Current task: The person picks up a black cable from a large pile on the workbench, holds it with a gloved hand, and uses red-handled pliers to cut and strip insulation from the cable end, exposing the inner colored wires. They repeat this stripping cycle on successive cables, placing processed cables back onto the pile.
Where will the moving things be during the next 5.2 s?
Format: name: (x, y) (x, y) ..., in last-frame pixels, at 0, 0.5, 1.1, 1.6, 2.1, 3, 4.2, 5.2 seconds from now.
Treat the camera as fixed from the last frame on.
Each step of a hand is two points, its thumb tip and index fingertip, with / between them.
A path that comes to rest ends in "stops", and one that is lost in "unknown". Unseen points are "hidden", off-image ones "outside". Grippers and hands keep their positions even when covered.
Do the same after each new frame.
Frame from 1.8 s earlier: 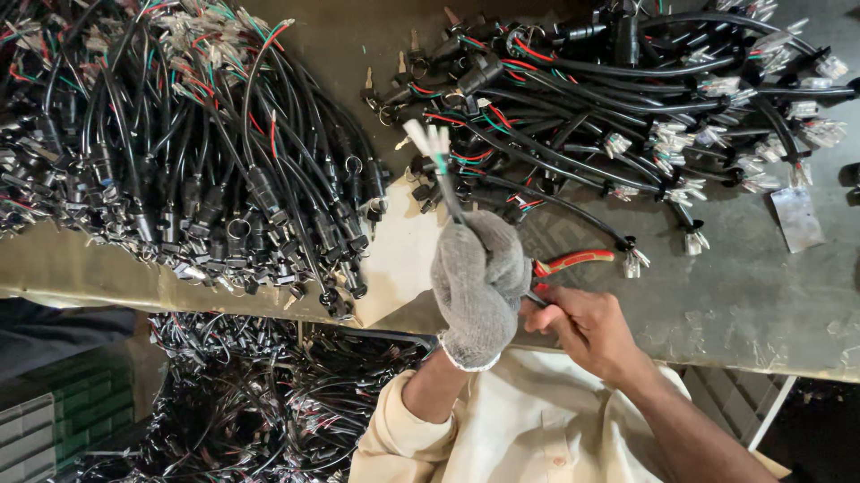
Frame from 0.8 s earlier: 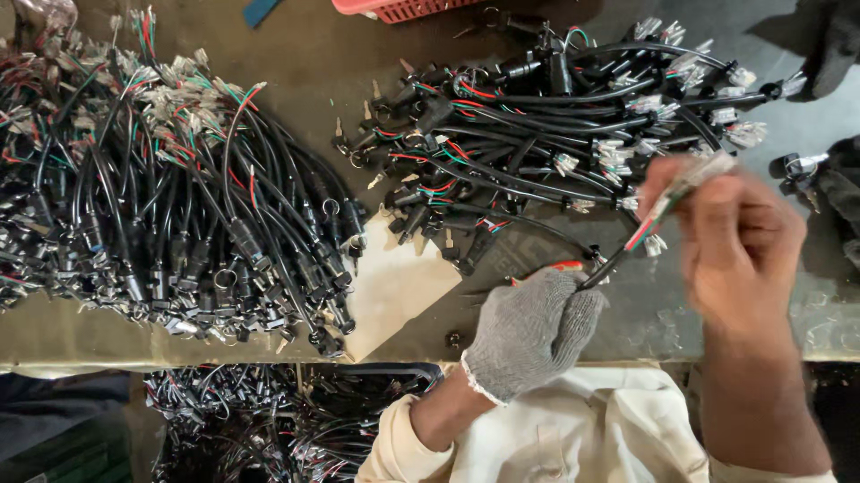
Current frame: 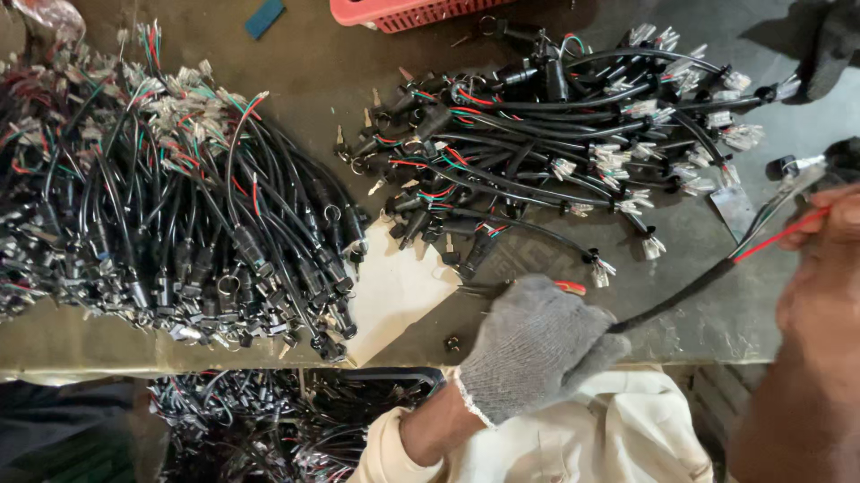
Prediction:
black cable with key switch: (658, 309) (422, 210) (424, 207) (430, 206) stops
left hand: (615, 344)/(579, 336) (421, 241)/(459, 232) (425, 238)/(458, 228) (433, 239)/(465, 230) (435, 239)/(467, 232) stops

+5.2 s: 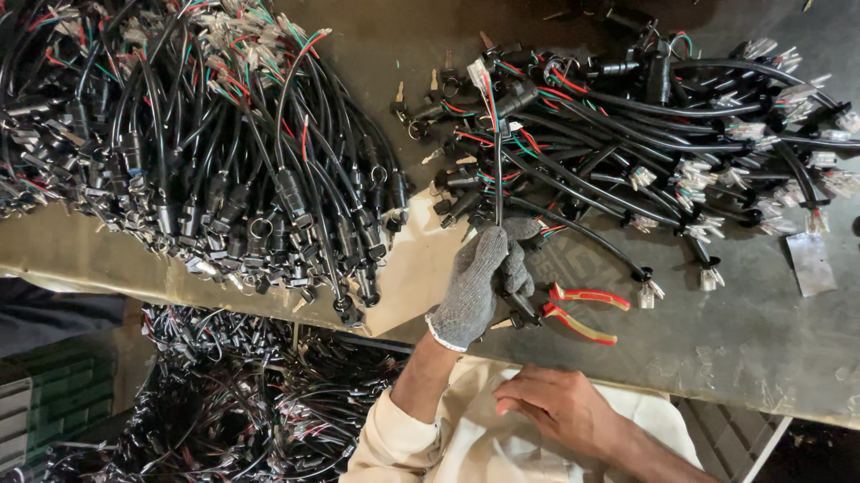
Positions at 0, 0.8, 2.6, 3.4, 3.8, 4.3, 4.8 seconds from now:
black cable with key switch: (499, 197) (499, 196) (498, 200) (488, 221) (474, 280) (473, 276) (469, 302)
left hand: (498, 235)/(528, 232) (497, 236)/(527, 233) (496, 239)/(526, 236) (494, 274)/(533, 250) (533, 305)/(532, 275) (518, 308)/(526, 278) (558, 342)/(545, 304)
right hand: (508, 408)/(502, 393) (510, 405)/(502, 391) outside (558, 340)/(561, 288) (556, 337)/(565, 304) (585, 341)/(564, 312) (583, 336)/(575, 309)

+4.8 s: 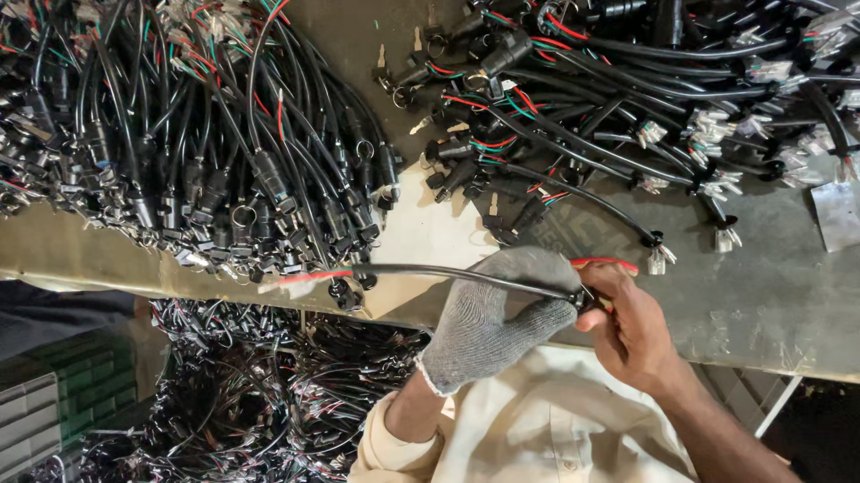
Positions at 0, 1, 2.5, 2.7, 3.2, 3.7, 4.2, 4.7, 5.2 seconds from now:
red-handled pliers: (586, 267) (586, 267) (567, 273) (598, 263) (614, 295) (603, 294) (610, 299) (593, 301) (602, 314)
black cable with key switch: (470, 275) (476, 261) (606, 179) (569, 172) (651, 195) (588, 177) (619, 177) (634, 178) (682, 237)
left hand: (567, 313)/(551, 274) (574, 327)/(593, 285) (553, 278)/(548, 249) (563, 298)/(544, 260) (604, 346)/(573, 250) (579, 323)/(559, 252) (550, 297)/(549, 253) (540, 298)/(545, 250) (586, 358)/(590, 281)
right hand: (593, 303)/(584, 276) (579, 311)/(569, 313) (560, 298)/(576, 256) (603, 284)/(604, 253) (591, 300)/(597, 275) (585, 310)/(595, 281) (591, 305)/(613, 289) (567, 316)/(585, 288) (558, 311)/(579, 285)

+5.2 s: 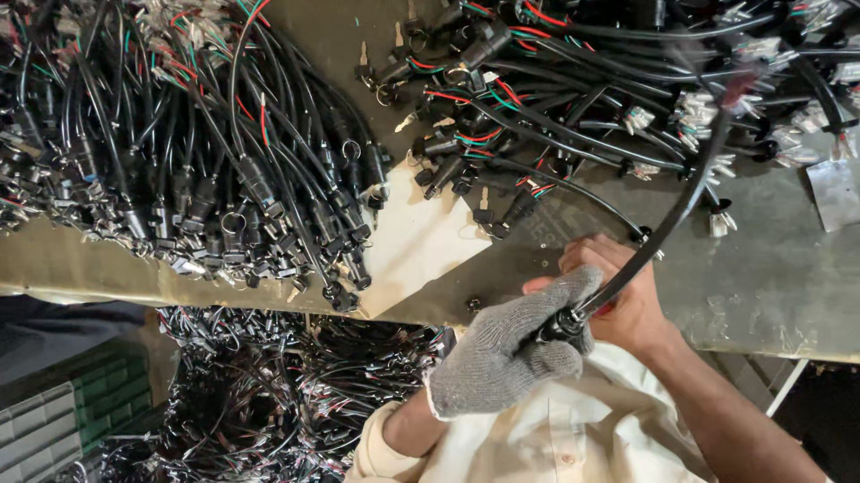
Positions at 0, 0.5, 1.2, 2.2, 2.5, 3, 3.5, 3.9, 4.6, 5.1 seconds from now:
red-handled pliers: (594, 303) (561, 256) (591, 247) stops
black cable with key switch: (672, 221) (324, 138) (310, 148) stops
black cable with key switch: (578, 190) (578, 190) (599, 256) (579, 296) (591, 297) (729, 303) (496, 269) (479, 297) (476, 260) (483, 233)
left hand: (577, 349)/(579, 271) (357, 253)/(321, 198) (525, 309)/(532, 293) (487, 266)/(532, 268) (565, 303)/(587, 293) (655, 339)/(654, 312) (578, 280)/(565, 244) (592, 290)/(575, 268) (588, 280)/(561, 255) (606, 293)/(588, 242)
right hand: (552, 301)/(572, 275) (534, 275)/(556, 216) (663, 246)/(669, 208) (583, 301)/(585, 292) (616, 309)/(627, 285) outside (606, 268)/(588, 238) (599, 277)/(589, 238) (590, 282)/(588, 236) (594, 278)/(578, 276)

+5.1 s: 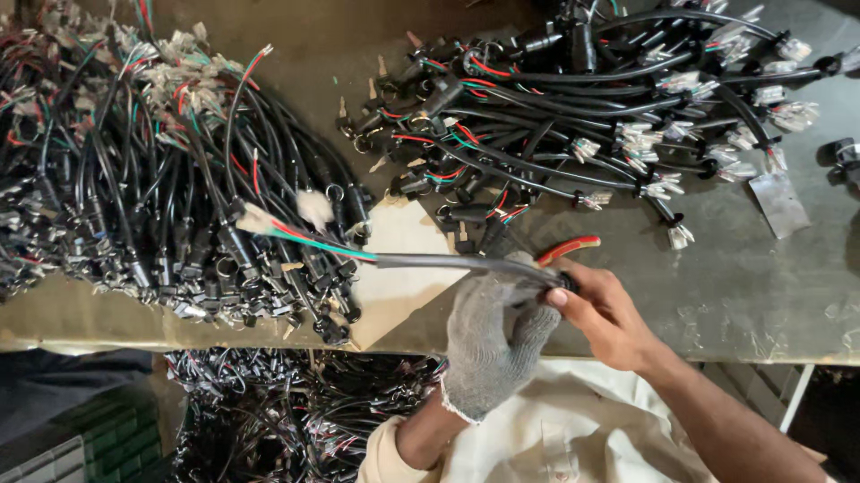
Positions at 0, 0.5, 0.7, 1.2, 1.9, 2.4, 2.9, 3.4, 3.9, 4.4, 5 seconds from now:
red-handled pliers: (551, 260) (551, 260) (551, 260) (543, 272) (565, 282) (566, 297) (567, 310) (584, 318) (582, 327) (559, 265) (573, 253)
black cable with key switch: (450, 262) (457, 294) (470, 346) (447, 178) (615, 180) (581, 192) (597, 199) (671, 217) (649, 221) (462, 179) (312, 110)
black cable with key switch: (504, 172) (504, 172) (504, 172) (504, 172) (504, 172) (504, 172) (504, 172) (504, 172) (504, 172) (504, 172) (493, 141)
left hand: (554, 310)/(534, 264) (551, 349)/(557, 314) (545, 354)/(550, 328) (494, 276)/(496, 238) (518, 323)/(522, 278) (537, 354)/(511, 274) (540, 334)/(506, 275) (538, 324)/(521, 284) (549, 359)/(549, 298) (447, 300)/(410, 252) (457, 263)/(428, 218)
right hand: (559, 297)/(546, 296) (559, 330)/(545, 312) (558, 340)/(525, 312) (532, 314)/(544, 247) (566, 300)/(554, 271) (551, 303)/(551, 276) (561, 316)/(562, 286) (576, 321)/(592, 305) (564, 326)/(570, 297) (526, 292)/(555, 241) (498, 157)/(499, 140)

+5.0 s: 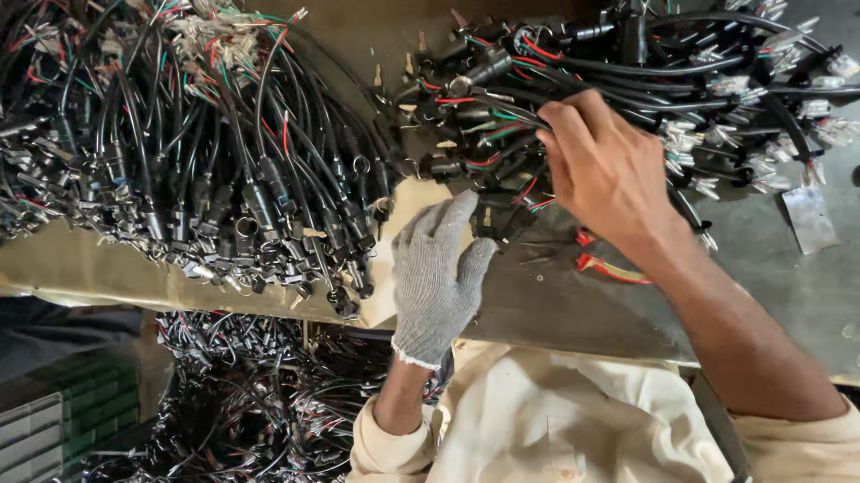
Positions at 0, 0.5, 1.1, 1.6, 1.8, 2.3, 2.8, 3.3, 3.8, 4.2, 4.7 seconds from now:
black cable with key switch: (537, 121) (577, 147) (642, 197) (648, 327) (563, 305) (728, 335) (659, 221) (508, 293) (463, 332) (473, 328) (477, 293)
left hand: (488, 240)/(465, 191) (519, 218)/(483, 152) (583, 315)/(578, 302) (569, 278)/(583, 249) (501, 272)/(539, 252) (687, 393)/(701, 397) (578, 290)/(591, 280) (574, 302)/(563, 275) (577, 323)/(572, 304) (569, 305)/(572, 295) (587, 296)/(577, 277)
right hand: (543, 137)/(547, 119) (624, 155)/(602, 147) (645, 236)/(610, 246) (588, 365)/(579, 360) (544, 336)/(563, 330) outside/(765, 353) (786, 219)/(742, 193) (579, 318)/(590, 266) (592, 306)/(585, 267) (585, 303)/(588, 263) (593, 306)/(591, 264)

